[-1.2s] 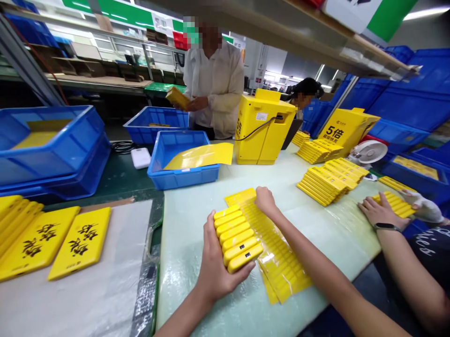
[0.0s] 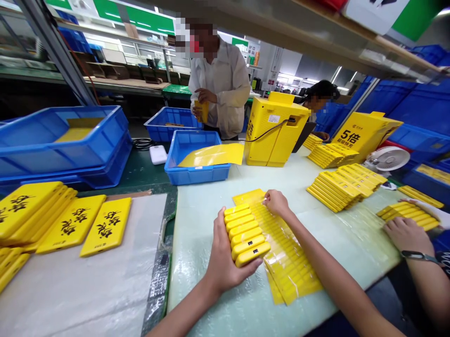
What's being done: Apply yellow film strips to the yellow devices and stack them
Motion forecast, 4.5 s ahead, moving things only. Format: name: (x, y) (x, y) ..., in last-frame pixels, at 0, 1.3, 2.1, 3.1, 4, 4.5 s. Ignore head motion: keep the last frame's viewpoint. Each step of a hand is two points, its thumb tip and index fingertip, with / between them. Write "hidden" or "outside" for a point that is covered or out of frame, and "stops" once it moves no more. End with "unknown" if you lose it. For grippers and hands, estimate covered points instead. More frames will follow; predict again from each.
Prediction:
yellow film strip: (263, 201) (254, 249) (248, 252) stops
right hand: (265, 202)/(264, 199) (258, 238)/(261, 238) (255, 244)/(258, 244) stops

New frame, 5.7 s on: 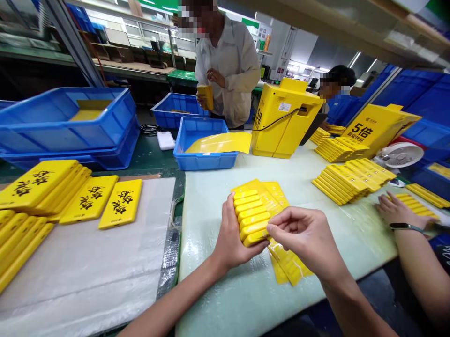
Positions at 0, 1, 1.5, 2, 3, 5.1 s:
curled yellow backing sheet: (219, 142) (219, 142) (219, 142) (219, 142) (219, 142) (200, 137)
right hand: (266, 231)/(269, 230) (257, 219)/(257, 223) (256, 212)/(255, 215) (270, 215)/(269, 218) (259, 190)/(257, 195) (204, 129)/(207, 126)

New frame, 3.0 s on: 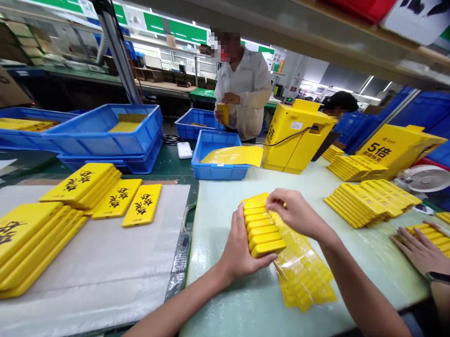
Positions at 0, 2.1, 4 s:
stack of yellow devices: (263, 227) (260, 230) (358, 208)
curled yellow backing sheet: (233, 155) (217, 149) (236, 154)
right hand: (269, 203)/(268, 208) (221, 142)/(223, 139) (361, 233)/(354, 237)

